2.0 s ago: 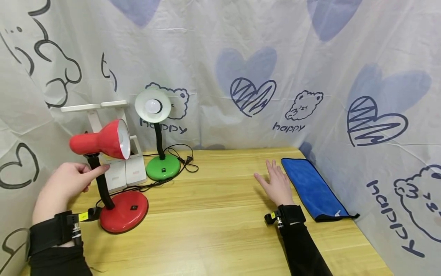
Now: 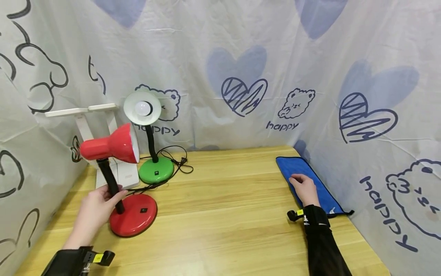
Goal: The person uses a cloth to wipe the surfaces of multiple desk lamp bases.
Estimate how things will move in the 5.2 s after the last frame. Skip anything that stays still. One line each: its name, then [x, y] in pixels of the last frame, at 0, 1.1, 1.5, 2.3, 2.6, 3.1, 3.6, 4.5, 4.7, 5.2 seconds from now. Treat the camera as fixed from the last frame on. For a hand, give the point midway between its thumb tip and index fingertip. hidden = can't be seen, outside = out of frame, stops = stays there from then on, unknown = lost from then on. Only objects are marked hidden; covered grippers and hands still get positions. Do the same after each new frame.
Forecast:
red desk lamp: [110, 178] [183, 169] [199, 165] [204, 160] [210, 157] [219, 153] [221, 148] stops
blue cloth: [311, 184] [311, 185] [311, 185] [311, 185] [311, 185] [311, 185] [311, 185] [311, 183] [308, 180] [286, 173]
left hand: [122, 192] [188, 184] [204, 180] [202, 188] [207, 183] [216, 173] [218, 165] [206, 182] [202, 184] [208, 178]

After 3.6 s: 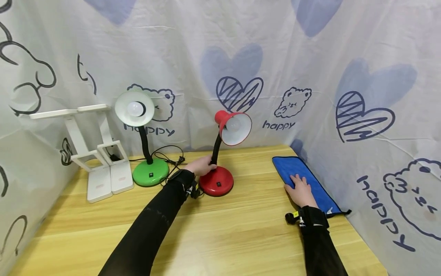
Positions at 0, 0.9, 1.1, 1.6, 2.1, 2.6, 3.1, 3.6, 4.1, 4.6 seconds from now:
red desk lamp: [216, 149] [219, 148] [219, 148] [218, 149] [218, 149] [209, 161] stops
blue cloth: [309, 184] [308, 183] [305, 180] [283, 173] [269, 180] [259, 183] [258, 183] [255, 184] [237, 184] [230, 186]
left hand: [214, 166] [201, 184] [197, 185] [204, 179] [206, 180] [196, 190] [195, 185] [210, 162] stops
right hand: [287, 180] [293, 176] [296, 175] [289, 168] [270, 169] [259, 167] [259, 168] [255, 169] [231, 175] [207, 187]

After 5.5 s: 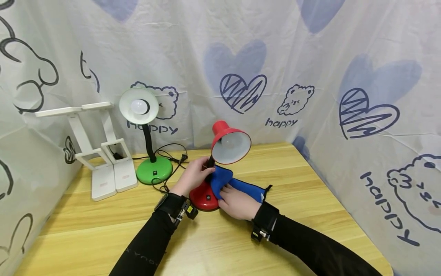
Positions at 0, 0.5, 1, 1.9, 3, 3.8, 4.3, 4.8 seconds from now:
blue cloth: [236, 189] [236, 190] [235, 185] [237, 192] [238, 195] [236, 185] [236, 193] [229, 203]
right hand: [215, 196] [216, 201] [213, 191] [217, 204] [217, 209] [211, 189] [213, 204] [203, 211]

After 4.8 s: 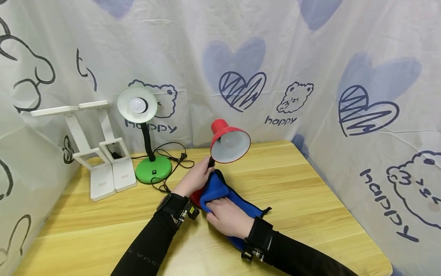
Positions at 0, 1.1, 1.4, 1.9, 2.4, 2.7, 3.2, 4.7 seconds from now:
blue cloth: [229, 202] [216, 208] [222, 210] [213, 211] [209, 212] [216, 206] [231, 200] [241, 203]
right hand: [203, 210] [201, 209] [206, 214] [195, 209] [191, 203] [198, 207] [217, 200] [222, 209]

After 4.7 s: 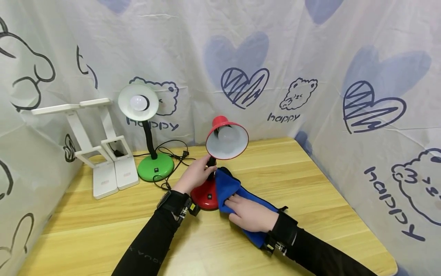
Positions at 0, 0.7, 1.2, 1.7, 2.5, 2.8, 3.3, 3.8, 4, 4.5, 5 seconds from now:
blue cloth: [243, 202] [235, 191] [232, 186] [240, 190] [230, 201] [218, 204] [209, 211] [221, 209] [226, 210] [222, 207] [212, 211]
right hand: [224, 207] [217, 194] [214, 179] [219, 189] [207, 205] [198, 202] [190, 194] [201, 213] [207, 213] [203, 204] [188, 196]

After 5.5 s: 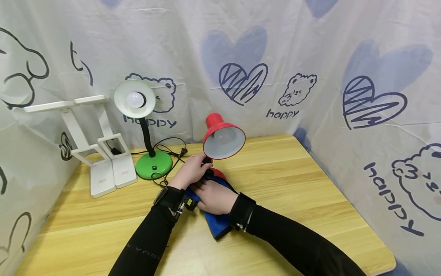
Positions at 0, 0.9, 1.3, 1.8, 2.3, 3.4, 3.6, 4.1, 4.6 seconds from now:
blue cloth: [215, 207] [231, 197] [237, 194] [227, 180] [234, 188] [228, 185] [226, 181] [235, 192] [236, 205]
right hand: [192, 195] [221, 200] [224, 179] [215, 155] [228, 170] [217, 164] [215, 161] [231, 177] [223, 191]

